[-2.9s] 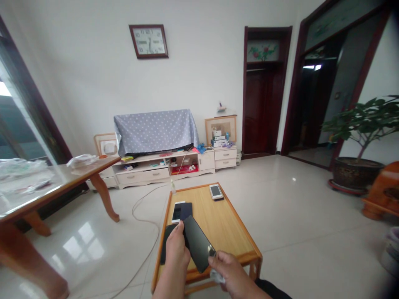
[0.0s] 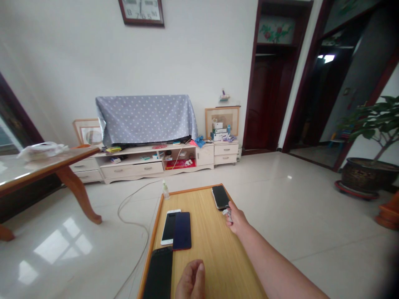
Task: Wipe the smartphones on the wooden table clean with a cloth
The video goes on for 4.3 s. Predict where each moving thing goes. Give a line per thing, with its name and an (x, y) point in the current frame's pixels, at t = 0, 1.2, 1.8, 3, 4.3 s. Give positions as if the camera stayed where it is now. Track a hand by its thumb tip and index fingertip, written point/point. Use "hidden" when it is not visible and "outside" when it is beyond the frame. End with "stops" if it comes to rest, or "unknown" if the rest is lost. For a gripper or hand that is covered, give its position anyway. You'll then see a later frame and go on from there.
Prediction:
dark blue smartphone with red edges: (182, 230) (182, 230) (182, 230) (190, 229) (209, 271)
small white wiping cloth: (228, 214) outside (210, 283) (219, 264) (239, 268)
left hand: (204, 265)/(204, 265) outside (186, 274)/(183, 259) (196, 247)/(185, 229) outside/(204, 273)
right hand: (229, 201)/(228, 209) outside (209, 276)/(208, 285) (218, 256)/(218, 267) (239, 260)/(235, 264)

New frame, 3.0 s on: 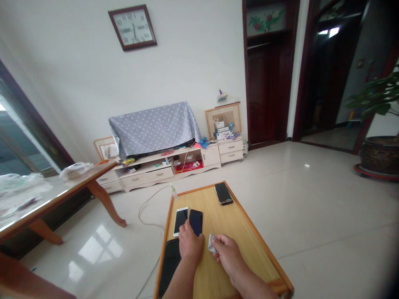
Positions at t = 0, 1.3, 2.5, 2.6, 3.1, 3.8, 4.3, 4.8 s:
dark blue smartphone with red edges: (196, 223) (212, 254) (210, 260) stops
small white wiping cloth: (211, 243) (229, 247) (213, 253) (204, 265) (207, 261) (216, 252) (217, 247) (208, 256)
left hand: (198, 235)/(188, 221) (211, 277)/(203, 252) (204, 292)/(193, 262) (203, 292)/(193, 263) stops
right hand: (210, 237)/(212, 246) (228, 240)/(227, 244) (218, 256)/(211, 257) (209, 272)/(202, 268) (209, 279)/(205, 262) (215, 268)/(213, 254) (214, 262)/(216, 250) (208, 272)/(208, 258)

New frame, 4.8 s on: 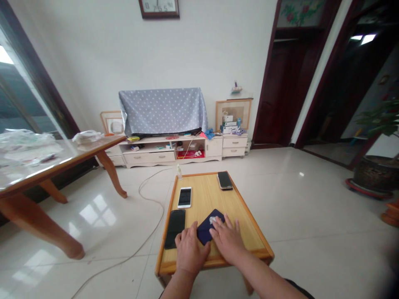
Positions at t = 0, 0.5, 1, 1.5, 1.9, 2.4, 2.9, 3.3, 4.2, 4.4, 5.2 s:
small white wiping cloth: (213, 220) (202, 229) (199, 225) (208, 215) (201, 232) (209, 229) (217, 217) (212, 212) (203, 232) (199, 227) (211, 226)
right hand: (212, 229)/(212, 222) (207, 234)/(202, 226) (205, 228)/(199, 223) (209, 222)/(206, 217) (206, 240)/(201, 235) (213, 239)/(209, 230) (217, 227)/(214, 221) (212, 218)/(209, 213) (204, 238)/(200, 238) (199, 235)/(193, 228) (212, 234)/(209, 235)

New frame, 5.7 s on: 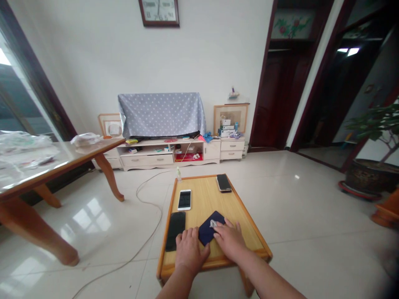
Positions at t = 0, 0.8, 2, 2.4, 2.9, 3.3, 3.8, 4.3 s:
small white wiping cloth: (213, 224) (206, 223) (202, 220) (213, 209) (210, 216) (219, 212) (224, 214) (225, 217)
left hand: (206, 243)/(199, 231) (204, 242)/(199, 229) (203, 241)/(194, 221) (205, 243)/(195, 221) (206, 242)/(196, 221) (207, 242)/(197, 222) (206, 241)/(198, 225) (207, 241)/(200, 226)
right hand: (216, 235)/(211, 231) (211, 234)/(204, 230) (204, 228)/(200, 225) (216, 218)/(212, 212) (213, 226)/(208, 219) (221, 219)/(217, 217) (226, 222)/(223, 221) (227, 226)/(224, 224)

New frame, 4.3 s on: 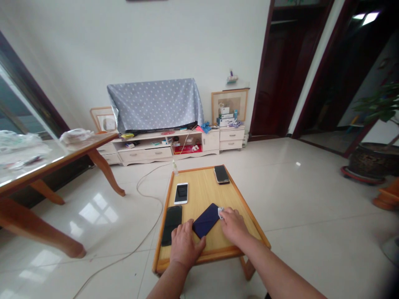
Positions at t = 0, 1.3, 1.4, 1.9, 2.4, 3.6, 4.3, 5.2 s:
small white wiping cloth: (221, 212) (220, 214) (217, 219) (217, 218) (202, 231) (193, 226) (209, 206) (217, 205)
left hand: (201, 238)/(194, 222) (201, 238)/(194, 222) (202, 238)/(194, 222) (201, 239)/(194, 223) (201, 240)/(193, 224) (192, 239)/(188, 218) (201, 241)/(192, 220) (202, 238)/(195, 222)
right hand: (223, 221)/(220, 219) (224, 223)/(221, 222) (221, 229)/(216, 226) (221, 227)/(217, 225) (210, 241)/(206, 245) (199, 233)/(193, 233) (209, 215)/(207, 212) (217, 215)/(215, 213)

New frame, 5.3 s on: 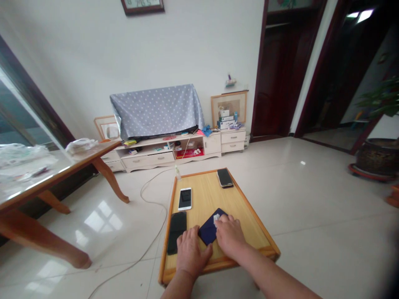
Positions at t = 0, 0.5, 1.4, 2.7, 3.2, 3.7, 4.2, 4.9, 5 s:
small white wiping cloth: (216, 218) (220, 223) (227, 211) (230, 210) (201, 237) (209, 227) (213, 221) (203, 234) (213, 221)
left hand: (208, 245)/(200, 229) (208, 245)/(201, 229) (208, 242)/(199, 228) (205, 243)/(205, 240) stops
right hand: (220, 229)/(216, 227) (223, 230)/(220, 228) (226, 211)/(226, 213) (229, 210)/(228, 213) (202, 237)/(200, 238) (209, 229)/(207, 232) (213, 222)/(211, 226) (204, 233)/(201, 235) (214, 221)/(212, 224)

